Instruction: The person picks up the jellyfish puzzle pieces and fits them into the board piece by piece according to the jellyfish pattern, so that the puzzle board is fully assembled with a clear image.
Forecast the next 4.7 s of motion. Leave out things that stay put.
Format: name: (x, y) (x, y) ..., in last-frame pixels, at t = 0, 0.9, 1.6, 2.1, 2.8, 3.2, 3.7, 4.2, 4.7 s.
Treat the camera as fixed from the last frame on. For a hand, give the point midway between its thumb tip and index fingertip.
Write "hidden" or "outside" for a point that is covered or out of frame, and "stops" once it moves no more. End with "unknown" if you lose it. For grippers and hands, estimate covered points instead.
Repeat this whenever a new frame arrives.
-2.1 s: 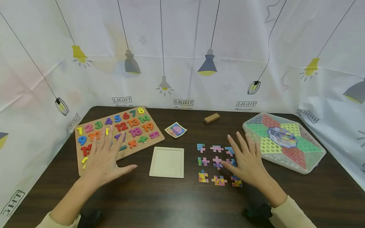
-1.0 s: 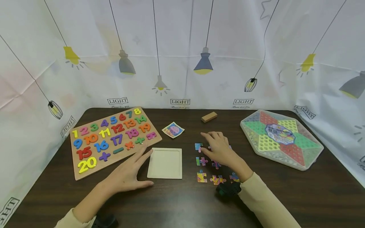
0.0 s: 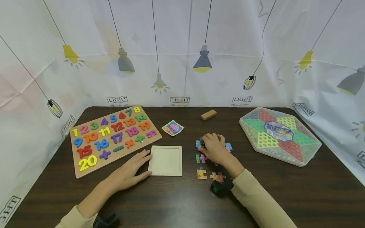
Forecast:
blue and pink corner puzzle piece: (198, 144) (198, 144) (179, 146) (166, 144) (158, 150) stops
right hand: (205, 144) (205, 141) (187, 143) (174, 141) (167, 145) (166, 147) (165, 150) (166, 150) (178, 149)

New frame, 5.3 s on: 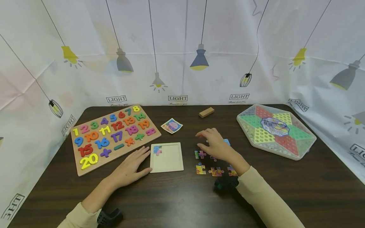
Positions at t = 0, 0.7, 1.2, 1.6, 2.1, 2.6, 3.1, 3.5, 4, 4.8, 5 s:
pink puzzle piece with jellyfish eyes: (212, 141) (212, 141) (212, 141) (212, 141) (212, 141) (211, 140) (204, 138) (199, 140) (186, 143) (169, 146) (166, 147)
right hand: (203, 140) (219, 137) (218, 140) (219, 140) (219, 139) (218, 137) (211, 136) (205, 137) (192, 140) (176, 142) (174, 143)

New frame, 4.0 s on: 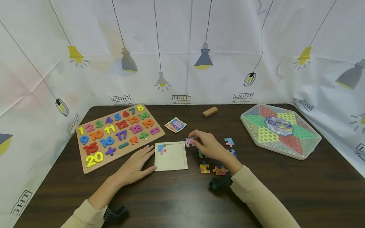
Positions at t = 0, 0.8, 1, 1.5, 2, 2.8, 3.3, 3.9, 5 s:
pink puzzle piece with jellyfish eyes: (190, 142) (173, 145) (170, 146) stops
right hand: (196, 139) (180, 141) (178, 141) (176, 143) (177, 144) (179, 144) (184, 142) (199, 137) (235, 135)

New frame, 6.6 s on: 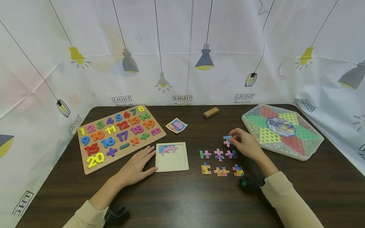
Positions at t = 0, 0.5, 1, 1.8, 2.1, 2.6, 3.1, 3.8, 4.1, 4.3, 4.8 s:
blue and pink corner puzzle piece: (228, 140) (217, 138) (205, 138) (187, 144) (182, 146) (179, 147) stops
right hand: (234, 137) (223, 134) (211, 135) (194, 140) (189, 142) (186, 143) (185, 143) (184, 148) stops

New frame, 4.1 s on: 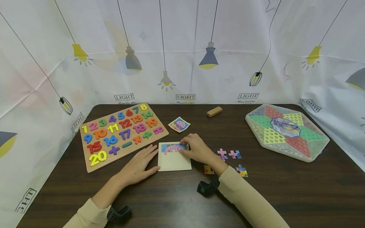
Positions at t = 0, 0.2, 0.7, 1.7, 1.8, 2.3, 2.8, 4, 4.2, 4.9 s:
green and pink edge puzzle piece: (208, 154) (208, 154) (208, 154) (208, 154) (208, 154) (208, 154) (208, 153) (197, 149) (191, 149) (174, 152)
right hand: (186, 147) (186, 147) (186, 148) (208, 150) (209, 151) (214, 153) (215, 153) (204, 147) (198, 146) (182, 148)

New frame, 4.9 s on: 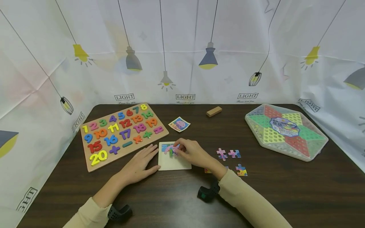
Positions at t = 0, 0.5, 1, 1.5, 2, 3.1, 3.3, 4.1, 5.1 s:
green and pink edge puzzle piece: (174, 151) (168, 152) (166, 154) stops
right hand: (182, 148) (176, 148) (174, 150) (173, 151) (173, 155) (174, 153) (176, 153) (203, 150) (225, 151)

